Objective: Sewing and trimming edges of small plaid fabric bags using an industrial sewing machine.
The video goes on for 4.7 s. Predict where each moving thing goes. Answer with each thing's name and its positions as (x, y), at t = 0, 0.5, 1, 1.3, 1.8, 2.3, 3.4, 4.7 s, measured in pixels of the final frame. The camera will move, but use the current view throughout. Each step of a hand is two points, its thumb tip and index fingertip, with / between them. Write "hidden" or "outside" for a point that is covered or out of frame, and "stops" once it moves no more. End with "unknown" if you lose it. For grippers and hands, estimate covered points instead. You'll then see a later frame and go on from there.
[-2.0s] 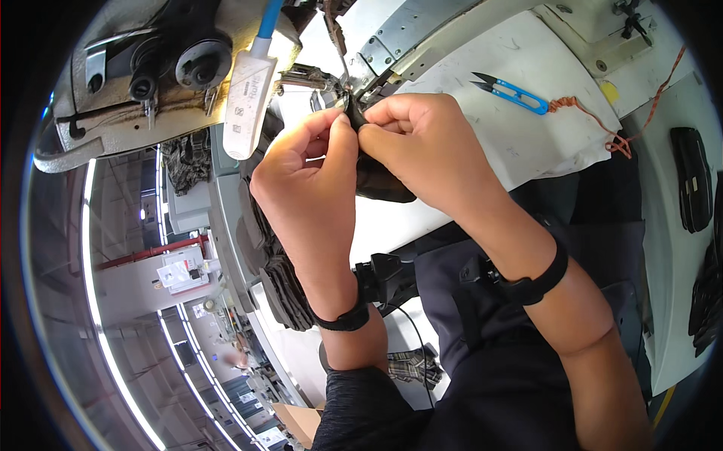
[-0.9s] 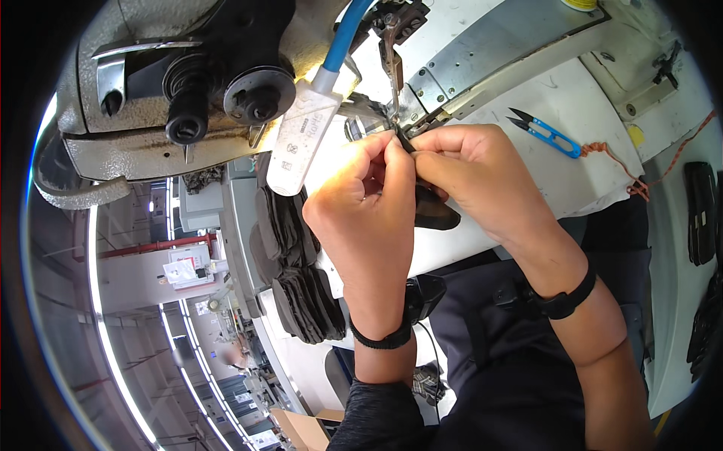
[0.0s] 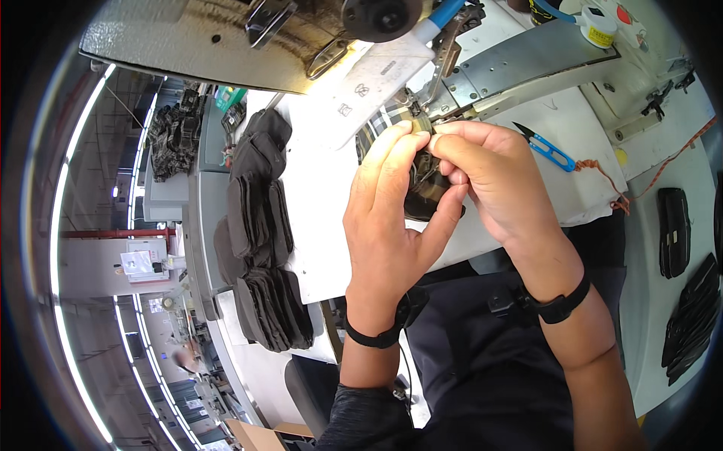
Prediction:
plaid fabric bag with brown interior: (418, 171) (416, 164) (389, 169) (341, 164) (389, 178) (365, 183) (330, 160) (349, 205)
left hand: (455, 186)/(418, 134) (413, 194)/(381, 155) (351, 196)/(342, 175) (296, 207)/(252, 180) (305, 208)/(361, 184) (308, 220)/(328, 190) (299, 200)/(295, 174) (327, 242)/(323, 225)
right hand: (441, 142)/(429, 152) (441, 132)/(433, 145) (442, 144)/(436, 162) (423, 153)/(467, 193) (428, 162)/(440, 199) (439, 160)/(446, 198) (432, 129)/(425, 143) (418, 197)/(420, 190)

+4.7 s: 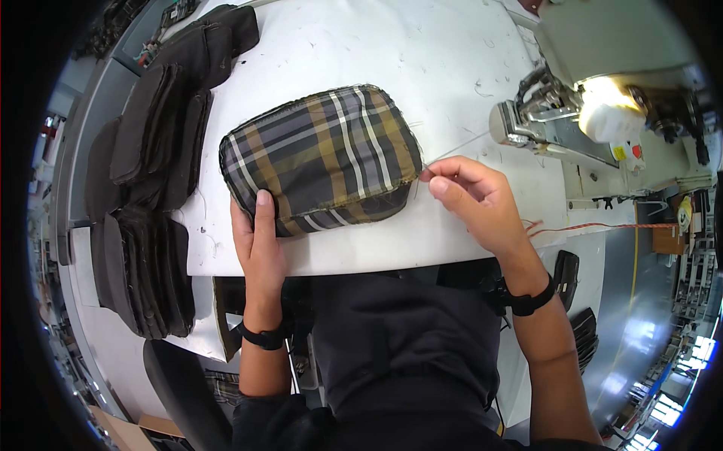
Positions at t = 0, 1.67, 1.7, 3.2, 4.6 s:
plaid fabric bag with brown interior: (321, 158) (408, 248) (394, 251) (443, 342) (446, 339)
left hand: (259, 195)/(253, 170) (370, 213)/(394, 178) (350, 189)/(373, 157) (424, 312)/(444, 317) (427, 315)/(444, 308)
right hand: (431, 185)/(424, 177) (462, 247)/(457, 221) (465, 249)/(457, 224) (460, 307)/(459, 305) (462, 298)/(457, 302)

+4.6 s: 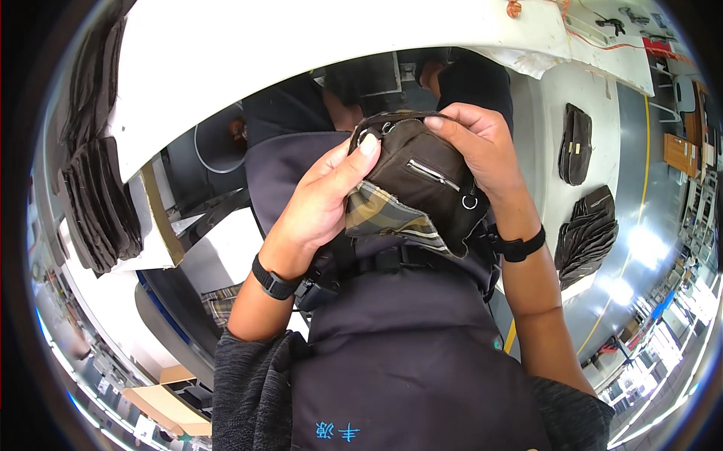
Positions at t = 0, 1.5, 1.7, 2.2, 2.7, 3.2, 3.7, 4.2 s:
plaid fabric bag with brown interior: (413, 183) (414, 175) (403, 172) (395, 171) (397, 176) (382, 157) (384, 150) (387, 150)
left hand: (368, 136)/(404, 135) (361, 151)/(377, 139) (349, 149)/(365, 137) (334, 147)/(353, 134) (295, 152)/(322, 132) (289, 156)/(314, 129) (268, 149)/(296, 124) (259, 154)/(296, 124)
right hand: (430, 122)/(425, 131) (416, 116)/(408, 128) (410, 121)/(404, 133) (449, 167)/(433, 160) (464, 164)/(446, 158) (457, 175)/(444, 174) (478, 148)/(459, 145) (487, 166)/(461, 135)

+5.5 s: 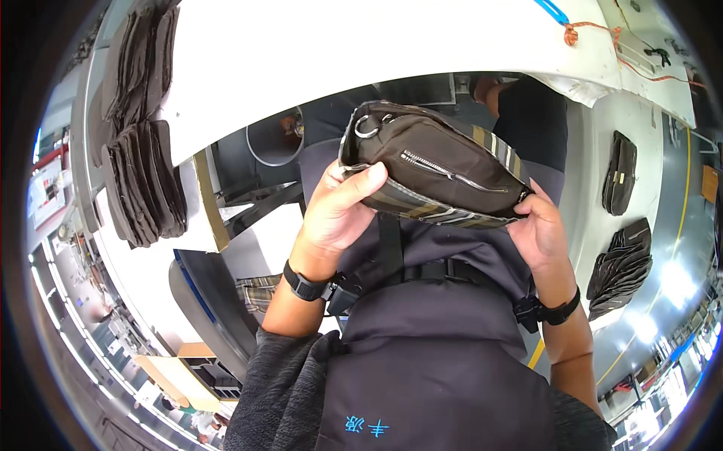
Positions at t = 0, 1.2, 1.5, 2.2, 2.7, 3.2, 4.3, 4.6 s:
plaid fabric bag with brown interior: (433, 167) (452, 184) (446, 203) (438, 211) (437, 223) (441, 221) (450, 221) (446, 212)
left hand: (375, 166)/(393, 138) (415, 139)/(419, 90) (395, 149)/(420, 125) (405, 160)/(439, 157) (403, 236)/(418, 212) (424, 208)/(438, 203) (428, 155)/(471, 179) (437, 155)/(465, 169)
right hand: (520, 207)/(506, 168) (482, 128)/(455, 120) (510, 143)/(480, 140) (486, 152)/(462, 161) (451, 182)/(441, 197) (453, 175)/(450, 174) (478, 130)/(487, 175) (481, 135)/(478, 140)

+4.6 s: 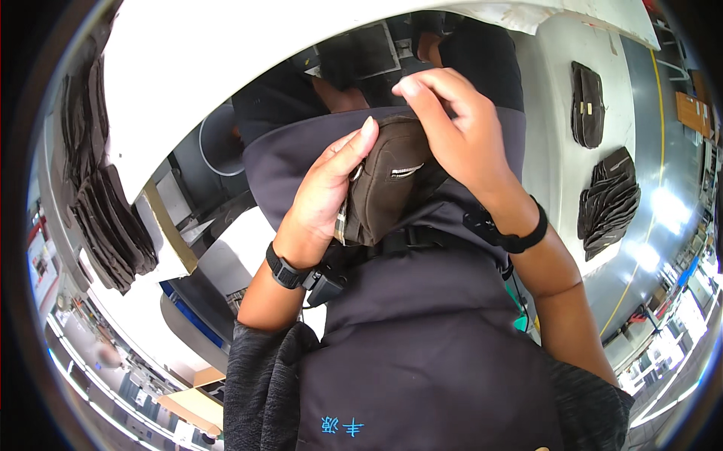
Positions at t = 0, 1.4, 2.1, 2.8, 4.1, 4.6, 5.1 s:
plaid fabric bag with brown interior: (390, 178) (379, 189) (379, 163) (407, 183) (387, 166) (385, 160) (377, 163)
left hand: (365, 120)/(403, 128) (369, 129)/(401, 138) (337, 128)/(374, 118) (377, 129)/(412, 132) (377, 152)/(399, 136) (350, 139)/(381, 128) (375, 140)/(395, 132)
right hand: (406, 86)/(409, 93) (426, 176)/(404, 161) (406, 135)/(407, 89) (402, 123)/(418, 118) (415, 159)/(407, 156) (402, 204)/(416, 198) (411, 169)/(407, 145)

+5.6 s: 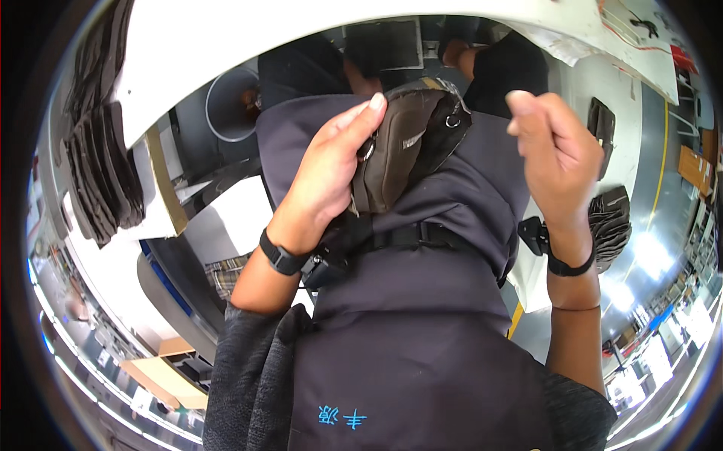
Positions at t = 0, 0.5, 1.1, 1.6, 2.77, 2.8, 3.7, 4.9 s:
plaid fabric bag with brown interior: (407, 141) (399, 142) (391, 144) (390, 188) (342, 174) (340, 174) (383, 71) outside
right hand: (499, 127)/(502, 126) (663, 322)/(677, 328) (609, 284)/(632, 217) (429, 160)/(412, 110) (447, 242)/(429, 258) (433, 254)/(413, 278) (516, 74)/(501, 39) (485, 134)/(483, 116)

